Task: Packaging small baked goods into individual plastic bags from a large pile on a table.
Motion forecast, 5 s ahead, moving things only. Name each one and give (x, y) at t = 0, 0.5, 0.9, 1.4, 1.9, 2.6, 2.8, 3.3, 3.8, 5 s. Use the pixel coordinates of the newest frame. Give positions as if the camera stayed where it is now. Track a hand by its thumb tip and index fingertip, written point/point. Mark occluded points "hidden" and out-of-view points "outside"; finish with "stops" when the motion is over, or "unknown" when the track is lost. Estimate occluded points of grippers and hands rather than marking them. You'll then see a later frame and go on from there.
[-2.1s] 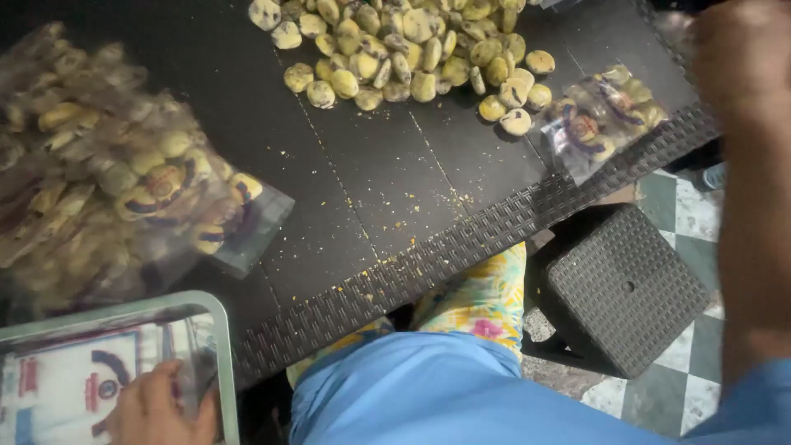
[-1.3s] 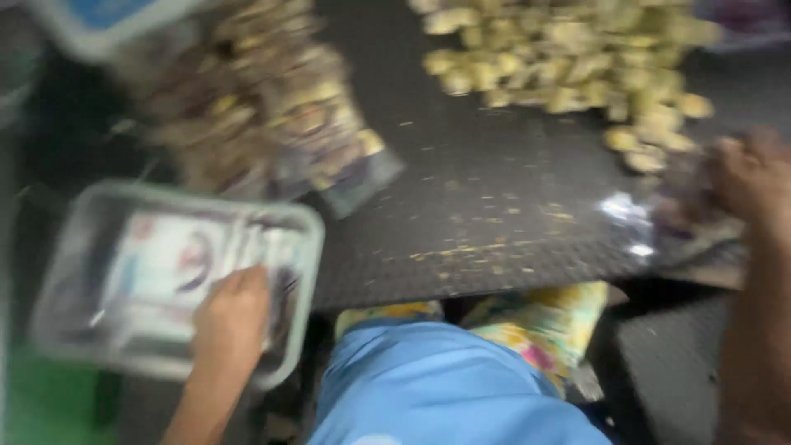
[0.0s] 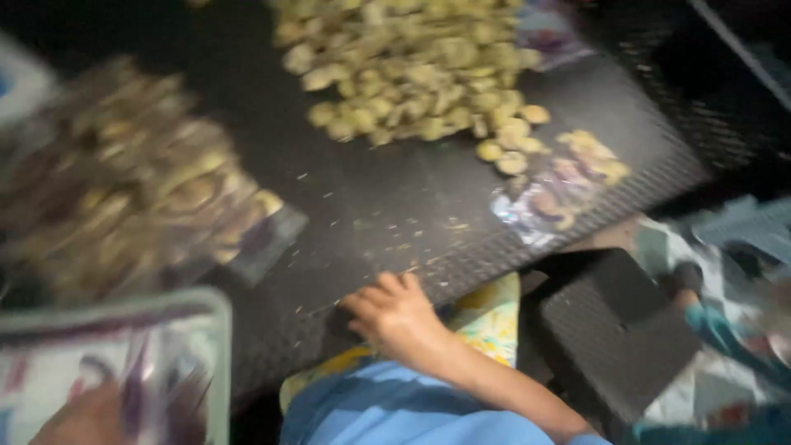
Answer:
clear plastic bag with purple logo: hidden hidden (349, 248) (360, 219) (353, 213) (367, 209) (362, 208) (357, 209) (353, 208) (361, 203)
round yellow pastry: hidden hidden hidden hidden (416, 176) (411, 243) hidden hidden hidden hidden
right hand: (352, 321)/(347, 300) (347, 309)/(345, 286) (366, 250)/(362, 249) (345, 120)/(346, 82) (409, 181)/(421, 179) (413, 245)/(420, 235) (409, 234)/(401, 233) (426, 207)/(429, 183) (453, 177)/(444, 163) (405, 229)/(412, 220)

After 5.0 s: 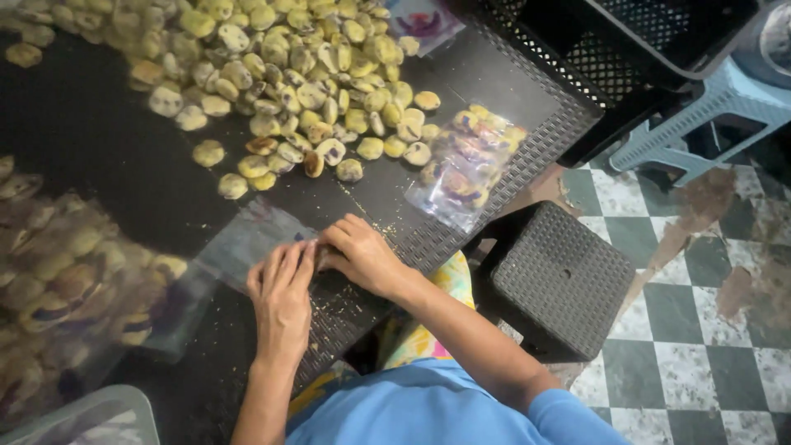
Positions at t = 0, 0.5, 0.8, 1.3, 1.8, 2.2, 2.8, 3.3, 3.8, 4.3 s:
clear plastic bag with purple logo: (260, 245) (287, 255) (280, 253) (273, 250) (275, 253) (266, 256) (266, 253) (276, 244) (274, 249) (266, 248)
round yellow pastry: hidden hidden hidden (243, 254) (241, 252) (230, 259) (225, 263) (246, 262) (237, 267) (236, 264)
round yellow pastry: hidden hidden hidden (269, 239) (261, 232) (252, 240) (243, 240) (261, 238) (252, 243) (254, 240)
round yellow pastry with browned edge: hidden (340, 264) (326, 256) (295, 240) (286, 221) (273, 223) (262, 220) (277, 216) (270, 222) (272, 220)
round browned pastry: (314, 163) (314, 163) (314, 163) (314, 163) (314, 163) (314, 163) (326, 193) (324, 260) hidden hidden
left hand: (305, 274)/(313, 246) (335, 278)/(339, 250) (300, 294)/(294, 261) (263, 289)/(264, 271) (275, 303)/(255, 264) (266, 305)/(252, 259) (280, 299)/(282, 256) (303, 266)/(300, 242) (319, 278)/(303, 248) (302, 268)/(297, 245)
right hand: (317, 256)/(322, 245) (342, 279)/(350, 276) (340, 273)/(340, 262) (332, 266)/(318, 254) (330, 258)/(301, 235) (312, 245)/(291, 220) (331, 199)/(321, 178) (331, 268)/(323, 260) (342, 180)/(338, 155) (315, 287)/(320, 268)

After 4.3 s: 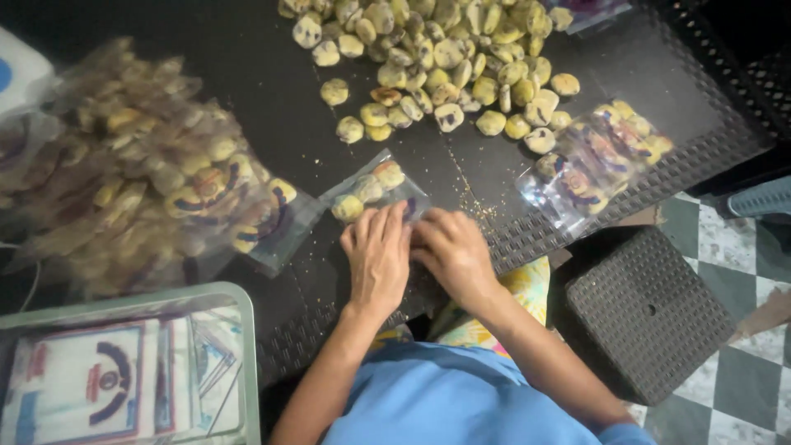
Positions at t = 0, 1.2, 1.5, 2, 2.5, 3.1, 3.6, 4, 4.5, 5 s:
clear plastic bag with purple logo: (376, 200) (368, 210) (370, 210) (347, 208) (383, 219) (379, 217) (367, 210) (362, 203) (361, 208) (600, 144)
round yellow pastry: (347, 208) (338, 208) (337, 207) (315, 211) (354, 199) (351, 193) (339, 194) (332, 196) (333, 207) hidden
round yellow pastry: (368, 189) (359, 193) (361, 191) (338, 194) (380, 195) (377, 188) (367, 186) (359, 186) (359, 195) hidden
round yellow pastry with browned edge: (389, 174) (383, 181) (384, 181) (360, 182) (407, 194) (403, 186) (391, 180) (382, 176) (383, 182) hidden
round browned pastry: hidden hidden hidden hidden hidden (357, 214) (349, 214) (343, 214) (344, 225) hidden
round yellow pastry: (491, 124) (435, 255) (421, 246) (394, 218) (399, 214) (406, 208) (397, 201) (392, 198) (390, 205) hidden
left hand: (405, 229)/(405, 205) (405, 235)/(406, 219) (404, 235)/(408, 221) (388, 233)/(392, 216) (397, 242)/(403, 212) (360, 236)/(364, 229) (362, 241)/(370, 233) (358, 244)/(361, 226) (357, 246)/(361, 239) (222, 369)/(209, 346)
right hand: (410, 250)/(420, 234) (435, 248)/(441, 226) (424, 263)/(442, 236) (401, 228)/(401, 228) (419, 262)/(418, 245) (415, 237)/(406, 226) (387, 228)/(383, 226) (380, 238)/(374, 230) (366, 252)/(367, 238) (648, 93)/(628, 102)

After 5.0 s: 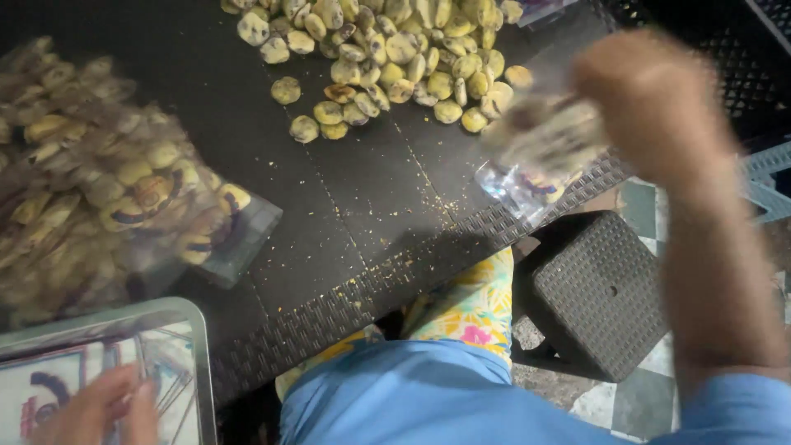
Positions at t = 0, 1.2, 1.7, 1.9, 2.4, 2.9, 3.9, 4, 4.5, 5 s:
clear plastic bag with purple logo: (550, 130) (604, 102) stops
clear plastic bag with purple logo: hidden hidden hidden hidden (193, 289) (292, 199) (319, 200) (325, 199) (321, 199) (312, 200)
right hand: (593, 77)/(575, 86) (369, 239)/(366, 232) (371, 239)/(370, 234) (370, 240)/(369, 235) (308, 306)/(304, 256) (327, 111)/(315, 101) (385, 241)/(372, 227) (371, 240)/(365, 224) (366, 244)/(381, 228) (363, 176)/(355, 137)

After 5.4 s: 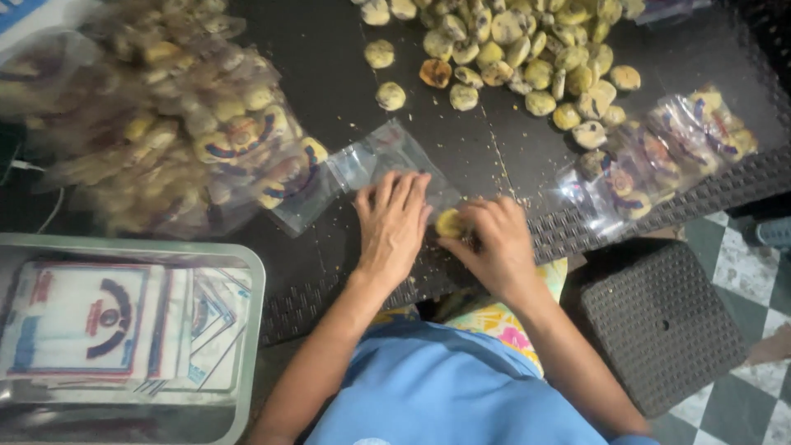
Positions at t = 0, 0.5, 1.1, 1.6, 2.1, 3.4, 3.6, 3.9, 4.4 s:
clear plastic bag with purple logo: (391, 171) (382, 167) (399, 182) (404, 179) (401, 173) stops
round yellow pastry: hidden hidden hidden (402, 154) (387, 148) (394, 158) (389, 157) (390, 157) (397, 157)
round yellow pastry: (450, 224) (441, 212) (429, 196) (431, 154) (410, 132) (419, 143) (412, 143) (412, 145) (423, 143)
round yellow pastry: hidden hidden hidden (374, 155) (360, 160) (370, 172) (366, 172) (365, 170) (371, 168)
round orange-brown pastry: (435, 73) (435, 73) (435, 73) (435, 73) (430, 75) (429, 207) hidden hidden hidden
round speckled yellow pastry: hidden hidden hidden hidden hidden hidden hidden (484, 124) (493, 154)
round pale pastry: (463, 96) (463, 96) (463, 96) (463, 96) (463, 96) (463, 96) (459, 97) (483, 149) (435, 214)
left hand: (427, 206)/(427, 177) (411, 213)/(421, 184) (403, 220)/(412, 205) (376, 215)/(385, 175) (385, 217)/(398, 174) (423, 206)/(425, 181) (436, 211)/(432, 177) (416, 204)/(427, 183) (427, 202)/(430, 182)
right hand: (439, 245)/(458, 215) (423, 202)/(435, 192) (436, 212)/(441, 216) (446, 213)/(437, 172) (439, 76)/(436, 58) (447, 233)/(436, 219) (458, 106)/(467, 89) (474, 158)/(493, 138) (453, 224)/(446, 206)

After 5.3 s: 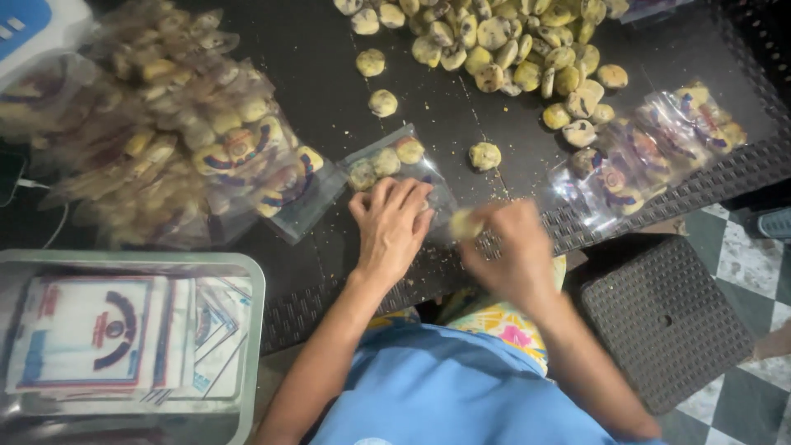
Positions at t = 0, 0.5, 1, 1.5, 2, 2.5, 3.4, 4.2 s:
clear plastic bag with purple logo: (398, 179) (380, 174) (396, 182) (419, 187) (418, 175) (418, 168) (410, 165) outside
round yellow pastry: (386, 162) (371, 159) (393, 165) (420, 160) (415, 154) (419, 153) (409, 152) hidden
round yellow pastry: (409, 150) (396, 150) (419, 159) (448, 160) (445, 150) (447, 150) (436, 147) hidden
round yellow pastry: (361, 174) (346, 170) (366, 170) (393, 161) (388, 157) (392, 153) (383, 158) hidden
round orange-brown pastry: hidden hidden hidden (392, 198) hidden hidden (386, 181) hidden
round yellow pastry: (466, 225) (421, 199) (434, 206) (448, 188) hidden hidden (446, 175) hidden
left hand: (428, 212)/(429, 190) (400, 215)/(412, 197) (425, 209)/(438, 196) (393, 219)/(389, 192) (392, 208)/(402, 190) (396, 206)/(407, 175) (378, 211)/(388, 204) (561, 230)/(588, 217)
right hand: (465, 246)/(477, 224) (425, 213)/(435, 194) (437, 224)/(443, 226) (450, 225)/(455, 226) (423, 202)/(424, 189) (415, 199)/(426, 173) (399, 212)/(409, 209) outside

